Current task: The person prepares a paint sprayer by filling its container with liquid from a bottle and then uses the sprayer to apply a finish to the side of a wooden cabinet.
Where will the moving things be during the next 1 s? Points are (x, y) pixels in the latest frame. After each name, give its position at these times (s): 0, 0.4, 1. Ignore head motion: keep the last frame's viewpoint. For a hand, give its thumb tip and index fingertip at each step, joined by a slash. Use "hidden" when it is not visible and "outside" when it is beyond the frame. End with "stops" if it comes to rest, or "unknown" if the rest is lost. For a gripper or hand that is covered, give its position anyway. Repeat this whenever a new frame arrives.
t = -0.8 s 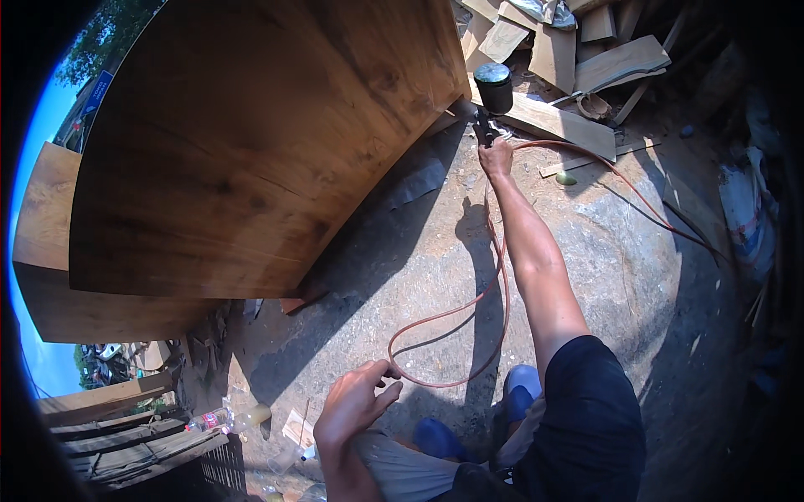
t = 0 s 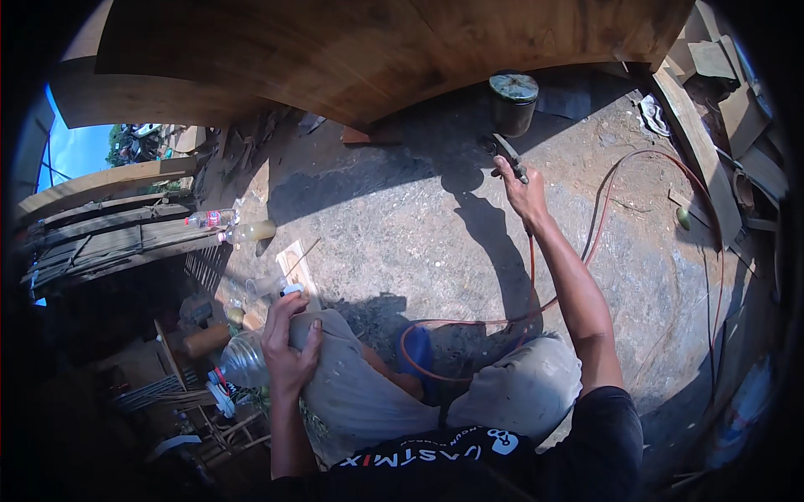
paint spray gun with cup: (510, 119) (396, 115) (353, 65)
red air hose: (533, 279) (491, 295) (459, 335)
left hand: (314, 323)/(302, 303) (294, 346)/(282, 329) (345, 387)/(339, 367)
right hand: (497, 157)/(500, 166) (398, 153)/(414, 159) (362, 142)/(378, 135)

